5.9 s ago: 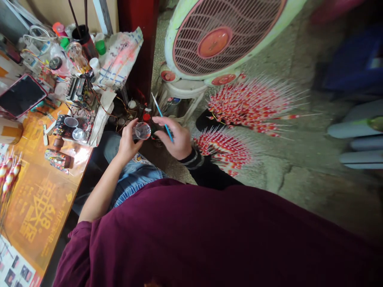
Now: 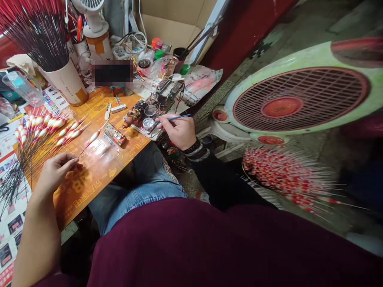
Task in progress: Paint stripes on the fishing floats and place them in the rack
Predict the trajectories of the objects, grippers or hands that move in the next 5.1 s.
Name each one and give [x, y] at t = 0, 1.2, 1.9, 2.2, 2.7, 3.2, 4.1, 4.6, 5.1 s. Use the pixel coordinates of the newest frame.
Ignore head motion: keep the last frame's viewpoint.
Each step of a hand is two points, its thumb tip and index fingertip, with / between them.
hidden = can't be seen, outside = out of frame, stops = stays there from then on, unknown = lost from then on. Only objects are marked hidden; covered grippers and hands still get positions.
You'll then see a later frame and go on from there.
blue-handled paintbrush: [174, 118] [187, 118] [190, 125] [189, 137] [146, 157] [136, 158] [134, 159] [135, 160] [137, 159]
red and white fishing float: [93, 137] [103, 148] [103, 147] [104, 146] [106, 145] stops
left hand: [80, 160]/[77, 163] [83, 169]/[81, 171] [87, 166]/[84, 170] [87, 165]/[85, 170] [90, 164]/[88, 170] [93, 163]/[89, 169] stops
right hand: [160, 117]/[156, 124] [172, 115]/[167, 120] [174, 124]/[168, 124] [180, 132]/[167, 131] [136, 157]/[132, 154] [129, 159]/[124, 153] [128, 158]/[125, 154] [129, 162]/[123, 157] [132, 160]/[126, 157]

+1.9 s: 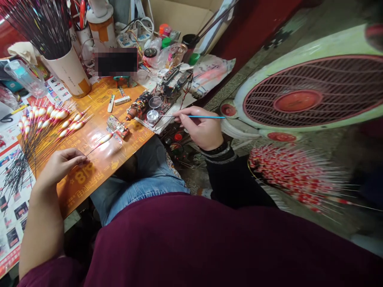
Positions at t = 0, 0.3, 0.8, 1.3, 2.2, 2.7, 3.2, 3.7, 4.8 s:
blue-handled paintbrush: [196, 116] [194, 128] [148, 149] [138, 151] [136, 152] [137, 153] [140, 152] [192, 110] [189, 115]
left hand: [89, 158]/[86, 162] [89, 156]/[87, 161] [91, 156]/[89, 161] stops
right hand: [179, 115]/[173, 115] [185, 123]/[172, 123] [139, 150]/[135, 146] [131, 152]/[126, 146] [130, 151]/[127, 147] [131, 155]/[125, 150] [134, 153]/[128, 149] [178, 107]/[169, 112] [174, 114]/[167, 117]

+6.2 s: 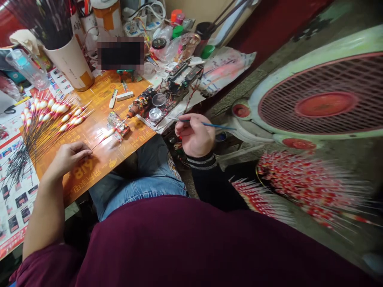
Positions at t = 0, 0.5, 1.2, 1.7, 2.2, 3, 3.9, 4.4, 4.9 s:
blue-handled paintbrush: [200, 123] [140, 151] [136, 150] [136, 150] [136, 150] [121, 170] stops
right hand: [193, 118]/[179, 119] [131, 148]/[125, 145] [130, 150]/[123, 146] [129, 149]/[122, 145] [130, 149]/[123, 146] [115, 167]/[106, 163] stops

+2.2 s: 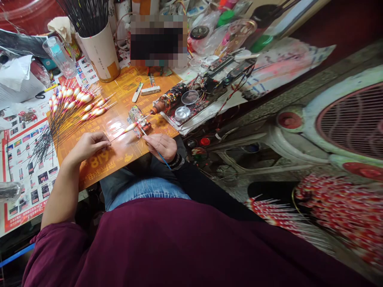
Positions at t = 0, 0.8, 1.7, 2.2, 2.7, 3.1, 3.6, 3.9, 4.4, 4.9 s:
blue-handled paintbrush: [154, 147] [136, 165] [137, 163] [137, 164] [137, 164] [138, 165] [141, 166] stops
red and white fishing float: [129, 128] [134, 127] [134, 128] [134, 127] [135, 127] [134, 127] [135, 126] [117, 111] [102, 113] [102, 113]
left hand: [111, 143]/[109, 148] [112, 146]/[109, 149] [112, 146]/[109, 149] [112, 146]/[109, 149] [112, 147]/[109, 149] [112, 147]/[110, 149] [112, 145]/[109, 147] [96, 136]/[94, 139] [80, 131]/[79, 132] [77, 127]/[77, 127]
right hand: [148, 145]/[141, 140] [130, 160]/[123, 155] [130, 158]/[123, 154] [131, 159]/[123, 154] [131, 158]/[124, 153] [131, 159]/[123, 154] [134, 161]/[127, 157] [136, 162]/[128, 159] [136, 162]/[128, 159] [133, 159]/[126, 157]

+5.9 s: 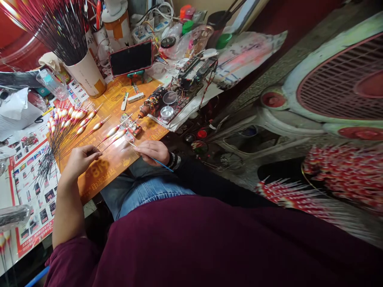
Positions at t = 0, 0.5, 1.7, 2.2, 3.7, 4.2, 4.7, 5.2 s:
blue-handled paintbrush: [152, 158] [150, 151] [147, 150] [148, 150] [135, 167] stops
right hand: [141, 155]/[134, 150] [143, 148]/[136, 144] [141, 149]/[135, 143] [142, 148]/[134, 144] [129, 164]/[120, 160] stops

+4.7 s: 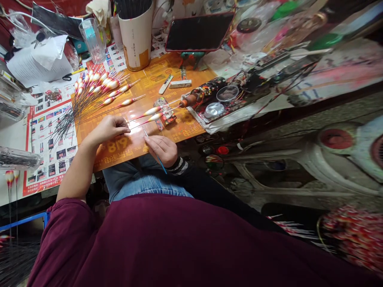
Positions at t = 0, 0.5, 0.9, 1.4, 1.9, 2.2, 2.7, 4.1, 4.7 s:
blue-handled paintbrush: [156, 152] [155, 152] [156, 153] [157, 153] [158, 155] [159, 153] [175, 147] [174, 140] [174, 140]
pair of red and white fishing floats: [154, 114] [154, 114] [154, 114] [142, 102] hidden hidden hidden hidden hidden
bunch of three red and white fishing floats: hidden hidden hidden hidden hidden [126, 94] [144, 110] [148, 110] [148, 110]
left hand: [130, 131]/[125, 133] [131, 131]/[125, 133] [131, 131]/[125, 133] [121, 122]/[121, 126] [105, 112]/[105, 111] [110, 112]/[109, 113] [123, 127]/[119, 129] [129, 128]/[123, 131] [129, 128]/[123, 132]
right hand: [148, 146]/[143, 140] [149, 147]/[143, 140] [149, 147]/[144, 140] [150, 148]/[144, 143] [150, 148]/[144, 142] [149, 146]/[146, 139] [163, 141]/[159, 133] [168, 136]/[164, 126] [168, 136]/[164, 126]

